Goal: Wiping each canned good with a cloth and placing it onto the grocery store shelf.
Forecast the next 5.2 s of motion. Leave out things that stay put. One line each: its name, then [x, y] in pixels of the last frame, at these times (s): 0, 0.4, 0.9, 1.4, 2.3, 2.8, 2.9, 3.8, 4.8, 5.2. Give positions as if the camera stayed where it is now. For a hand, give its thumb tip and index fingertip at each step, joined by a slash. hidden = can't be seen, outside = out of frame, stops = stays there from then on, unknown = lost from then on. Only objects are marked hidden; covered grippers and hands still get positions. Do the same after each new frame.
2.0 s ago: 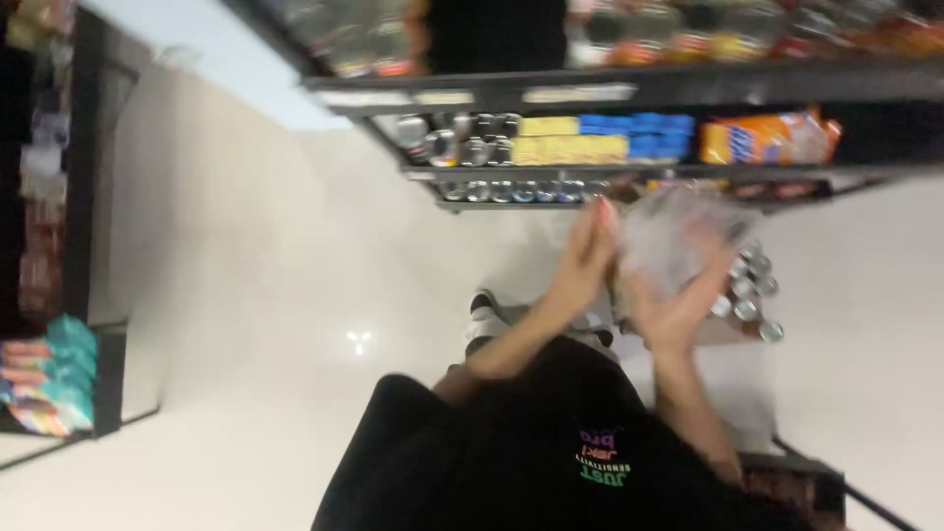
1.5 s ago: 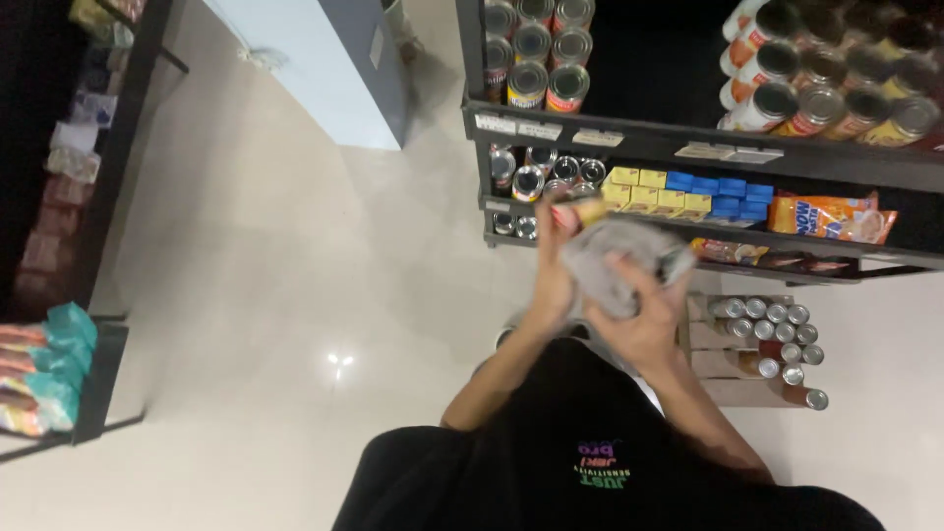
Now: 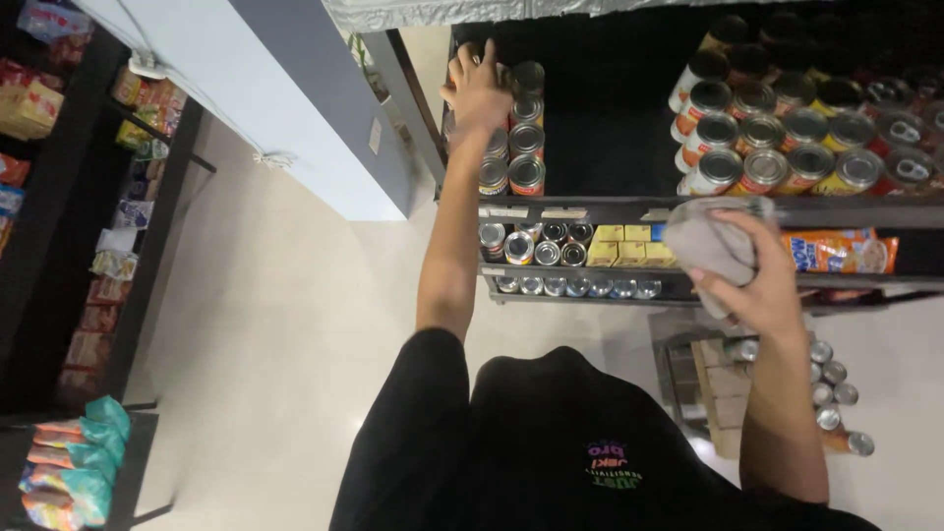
grey cloth: [711, 248] [862, 362] outside outside outside [793, 283] [739, 280] [646, 266] [764, 299] [746, 293]
yellow and orange label can: [807, 407] [807, 407] [807, 407] [825, 417] [882, 448] [721, 342] [669, 327] [587, 307] [531, 30] outside
left hand: [509, 87]/[496, 49] [759, 293]/[772, 244] [876, 433]/[904, 411] [786, 410]/[804, 398] [884, 404]/[846, 397] [702, 302]/[697, 298] [670, 295]/[664, 280] [597, 292]/[594, 261] outside outside
right hand: [697, 278]/[718, 218] [819, 374]/[888, 344] outside outside [933, 421]/outside [744, 307]/[801, 269] [688, 304]/[749, 268] [605, 296]/[663, 249] [749, 314]/[794, 265] [732, 309]/[770, 264]

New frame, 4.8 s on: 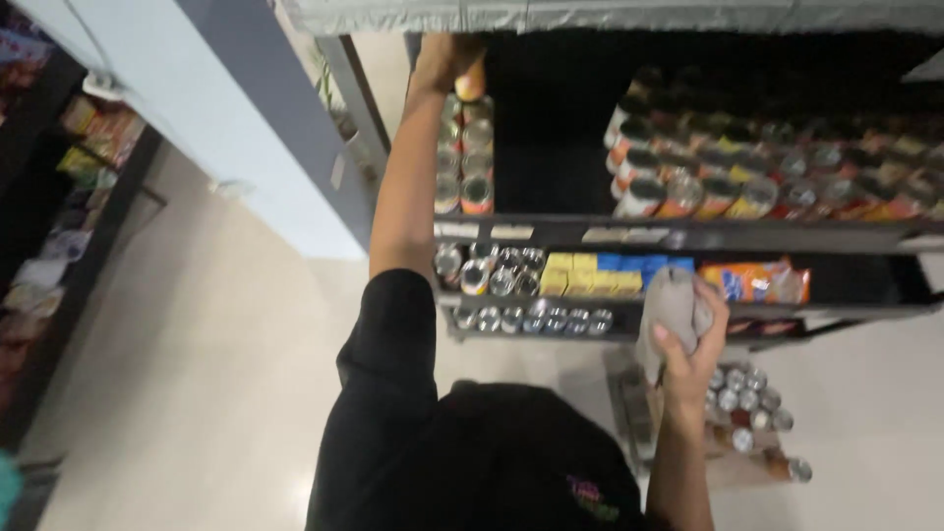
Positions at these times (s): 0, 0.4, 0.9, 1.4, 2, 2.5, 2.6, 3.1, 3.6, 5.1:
grey cloth: [671, 314] [659, 312] [659, 330] [811, 487] outside outside outside [870, 442] [612, 279] [625, 282]
yellow and orange label can: [469, 77] [475, 44] hidden hidden hidden hidden hidden hidden hidden hidden
orange and red label can: [791, 468] [791, 468] [791, 468] [791, 468] [791, 468] [788, 459] [787, 458] [805, 438] [573, 340] [489, 80]
left hand: [482, 44]/[474, 35] [478, 37]/[478, 30] [490, 92]/[489, 80] [735, 343]/[763, 340] [755, 459]/[771, 445] unknown
right hand: [659, 329]/[695, 282] [647, 327]/[678, 284] [651, 346]/[682, 304] [773, 484]/[835, 478] outside outside outside [844, 457]/[888, 439] [575, 305]/[619, 269] [612, 307]/[639, 261]

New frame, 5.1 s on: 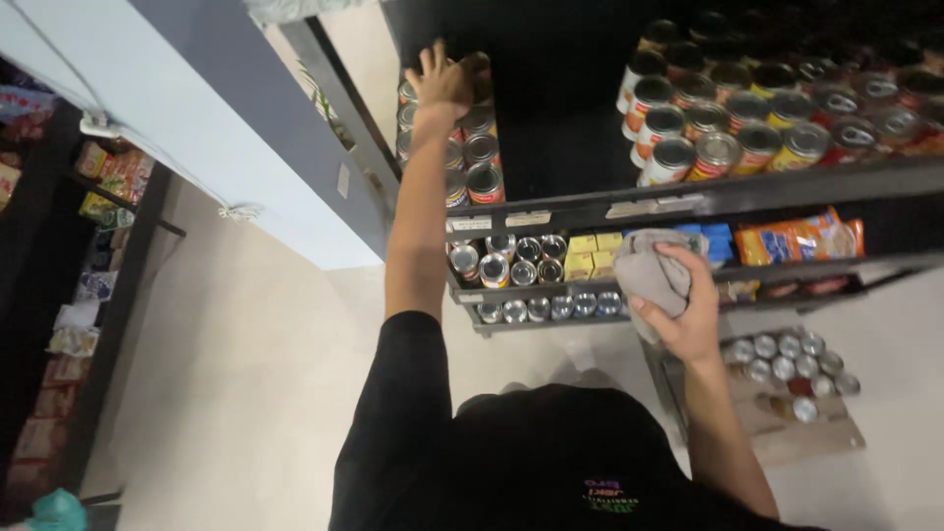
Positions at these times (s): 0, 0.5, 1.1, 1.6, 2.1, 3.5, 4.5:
grey cloth: [652, 274] [881, 409] outside outside outside [606, 368] [596, 360]
yellow can with blue lettering: [795, 409] [795, 409] [795, 409] [798, 413] [802, 415] [567, 420] [559, 404]
left hand: [482, 81]/[471, 61] [618, 242]/[636, 229] [785, 426]/[800, 416] [777, 434]/[775, 405] [789, 423]/[790, 401] [552, 394]/[560, 369] [539, 378]/[547, 348]
right hand: [640, 304]/[664, 250] [849, 421]/[916, 384] outside outside outside [568, 403]/[613, 360] [565, 397]/[603, 346]

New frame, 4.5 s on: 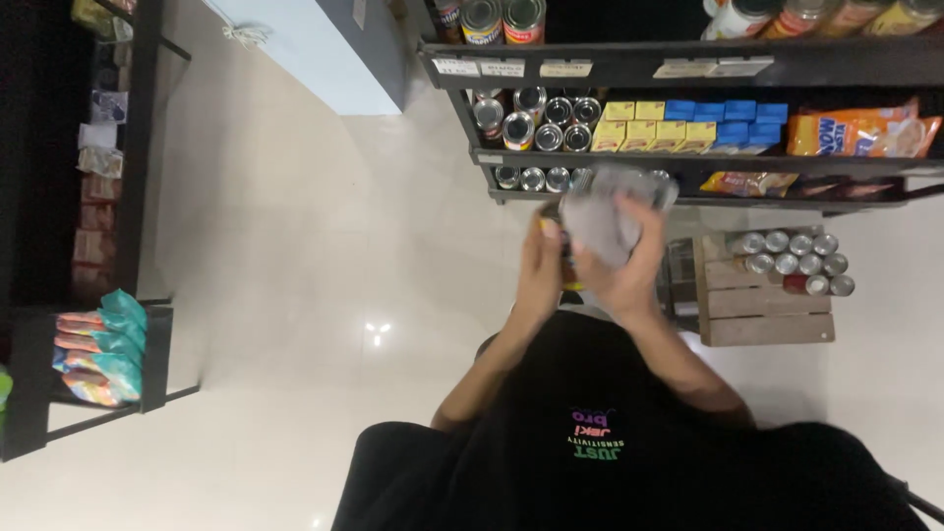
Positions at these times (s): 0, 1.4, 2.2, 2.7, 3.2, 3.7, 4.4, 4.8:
grey cloth: [608, 212] [678, 173] [730, 150] [719, 98] [702, 17] [763, 26] outside outside
yellow can with blue lettering: [562, 248] outside outside outside outside outside outside outside
orange label can: hidden hidden hidden hidden outside outside outside [677, 2]
left hand: [547, 223]/[560, 197] outside outside outside outside outside outside outside
right hand: [569, 244]/[618, 199] [662, 199]/[691, 142] [702, 175]/[748, 116] [689, 131]/[739, 60] [673, 62]/outside [724, 67]/outside outside outside

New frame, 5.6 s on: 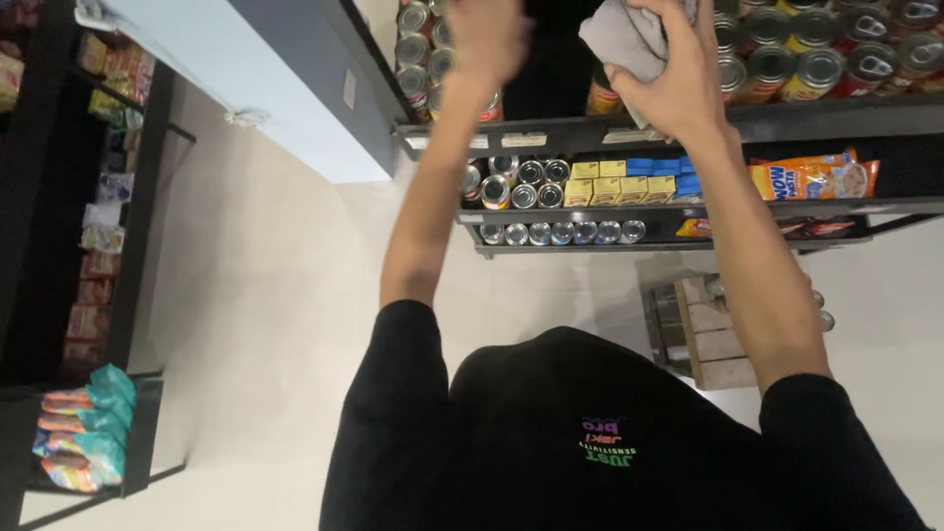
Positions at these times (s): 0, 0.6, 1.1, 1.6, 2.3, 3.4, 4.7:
grey cloth: [631, 41] [663, 20] outside [776, 124] [895, 459] [822, 459] [577, 157]
orange label can: [603, 91] outside outside hidden hidden hidden hidden
yellow and orange label can: [741, 299] [741, 299] [741, 299] [741, 299] [741, 299] [781, 283] [528, 196]
left hand: [523, 26]/[515, 13] outside outside [683, 88]/[697, 40] [734, 308]/[747, 298] [769, 298]/[784, 264] [535, 178]/[520, 143]
right hand: [619, 69]/[633, 8] [646, 64]/outside [585, 25]/outside [745, 159]/[800, 102] [866, 453]/[911, 457] [808, 450]/[836, 453] [541, 191]/[592, 140]

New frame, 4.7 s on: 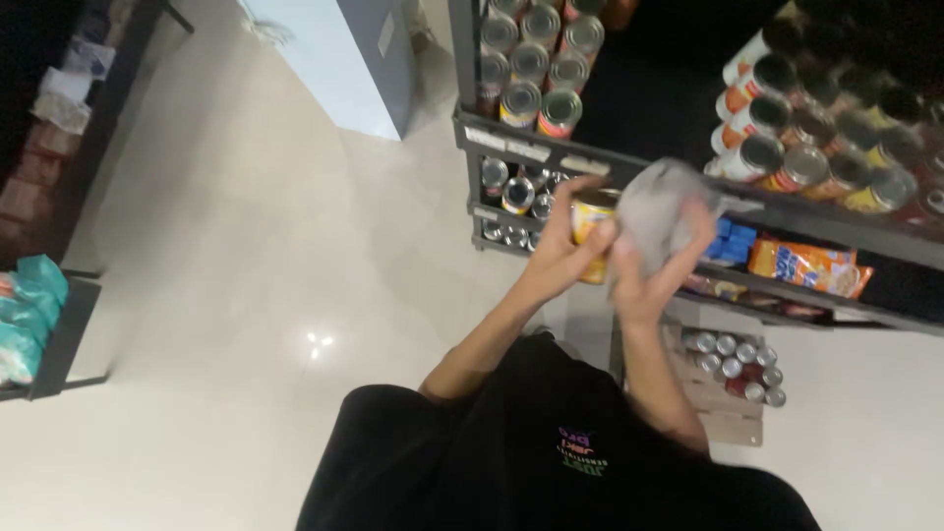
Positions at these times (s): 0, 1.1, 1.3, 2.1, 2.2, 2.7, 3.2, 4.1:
grey cloth: [661, 211] [792, 173] [785, 182] [778, 192] [777, 197] [795, 219] [780, 222] [765, 234]
yellow and orange label can: [593, 233] [638, 83] stops
orange-red label can: hidden hidden hidden outside outside [611, 24] [607, 27] hidden
orange label can: hidden hidden hidden hidden hidden outside outside [669, 36]
left hand: [611, 219]/[600, 174] outside outside outside outside [613, 35]/[625, 4] outside [668, 44]/[660, 23]
right hand: [611, 234]/[681, 197] [794, 181]/[858, 135] [785, 189]/[851, 140] [764, 192]/[835, 155] [764, 197]/[834, 157] [792, 226]/[852, 183] [779, 235]/[832, 186] [765, 242]/[810, 195]

